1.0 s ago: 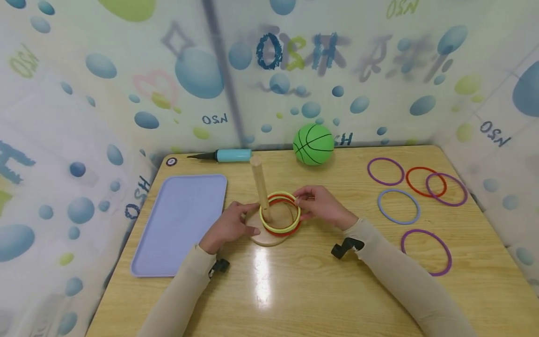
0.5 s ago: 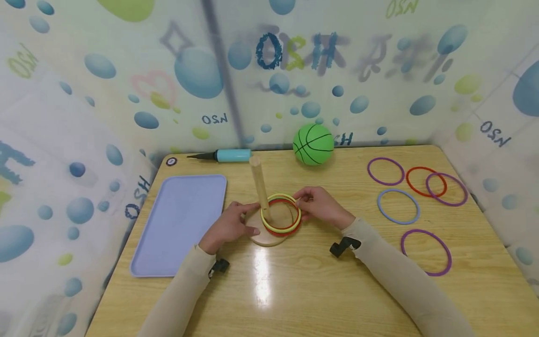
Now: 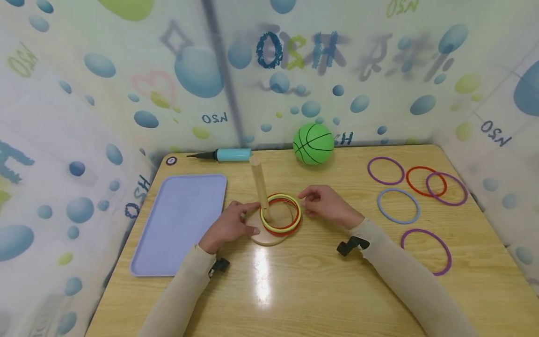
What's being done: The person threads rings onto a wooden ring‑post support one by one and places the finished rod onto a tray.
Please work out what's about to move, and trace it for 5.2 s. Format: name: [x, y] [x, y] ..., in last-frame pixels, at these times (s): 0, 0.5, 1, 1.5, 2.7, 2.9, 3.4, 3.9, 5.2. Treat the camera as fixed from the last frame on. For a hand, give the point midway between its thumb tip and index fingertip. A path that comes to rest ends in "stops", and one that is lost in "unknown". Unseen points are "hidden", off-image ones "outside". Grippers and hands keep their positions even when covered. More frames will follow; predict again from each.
purple plastic ring: [425, 252] [425, 252] [425, 252] [425, 252] [409, 238] [404, 230] [387, 211] [368, 190] [272, 168]
right hand: [297, 202] [323, 199] [372, 202] [412, 214] [415, 224] [412, 217] [399, 203] [382, 179] [290, 156]

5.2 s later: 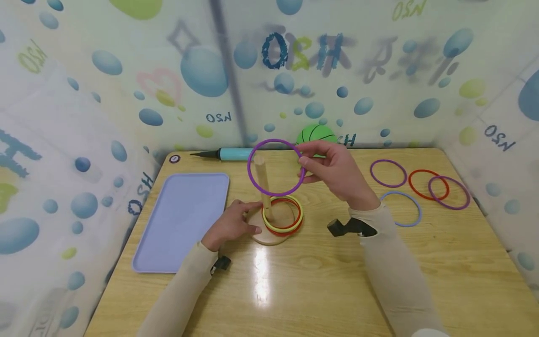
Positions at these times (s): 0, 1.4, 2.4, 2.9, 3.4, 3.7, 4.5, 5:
purple plastic ring: [276, 168] [283, 213] stops
right hand: [294, 156] [292, 200] [310, 196] [346, 190] [382, 188] [397, 189] [399, 197] [398, 196]

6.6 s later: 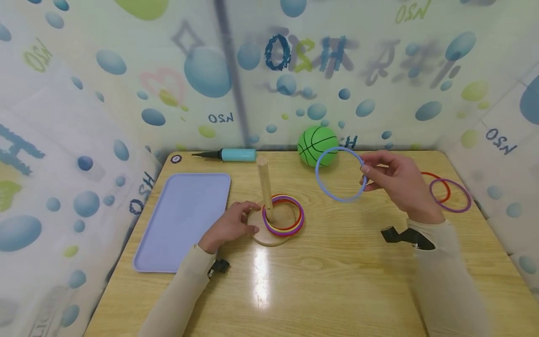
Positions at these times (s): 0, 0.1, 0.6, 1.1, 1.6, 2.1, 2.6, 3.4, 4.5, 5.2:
light blue plastic ring: [342, 174] [336, 169] [287, 165] [273, 183] [281, 205] [284, 213] stops
purple plastic ring: [390, 175] [390, 175] [390, 175] [390, 175] [390, 175] [390, 175] [390, 175] [390, 175] [389, 176] [383, 184]
right hand: [355, 165] [350, 162] [305, 156] [289, 175] [293, 195] [294, 203] [302, 202] [351, 175] [391, 162] [386, 169]

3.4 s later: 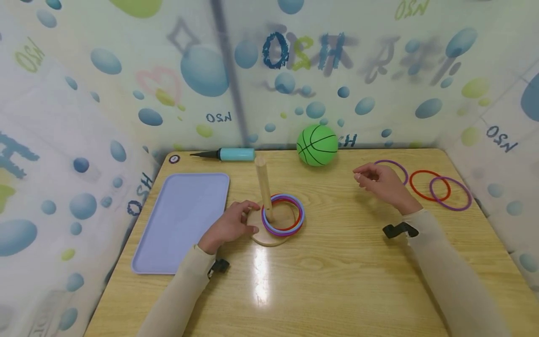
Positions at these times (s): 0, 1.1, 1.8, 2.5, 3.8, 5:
purple plastic ring: [389, 173] [389, 174] [383, 183] [375, 185] [331, 171] [273, 191]
right hand: [350, 174] [391, 161] [386, 168] [381, 174] [347, 158] [287, 178]

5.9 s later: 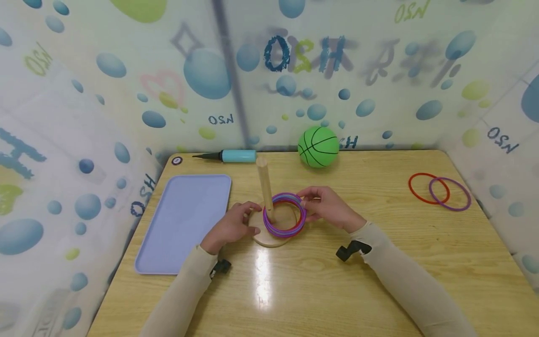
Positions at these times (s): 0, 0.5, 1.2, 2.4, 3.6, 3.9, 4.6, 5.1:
purple plastic ring: [450, 194] [450, 194] [450, 194] hidden [434, 199] [430, 196] [413, 185] [396, 173]
right hand: [295, 200] [297, 203] [329, 196] [426, 175] [443, 190] [441, 191] [426, 181] [409, 168]

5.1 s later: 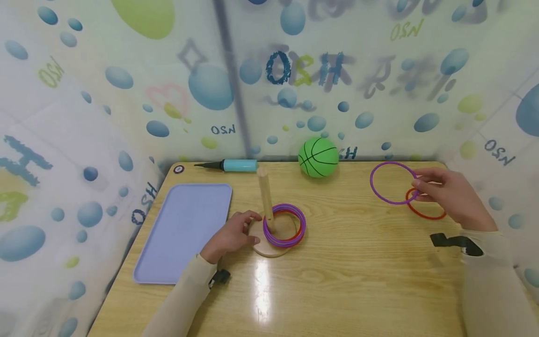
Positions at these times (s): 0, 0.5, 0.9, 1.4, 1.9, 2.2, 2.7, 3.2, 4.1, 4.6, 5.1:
purple plastic ring: [395, 183] [373, 173] [341, 164] [290, 170] [274, 190] [276, 199] [284, 218] [284, 222] stops
right hand: [408, 178] [388, 166] [359, 157] [308, 160] [286, 179] [288, 188] [293, 205] [294, 210] [332, 197] [375, 189] [408, 186]

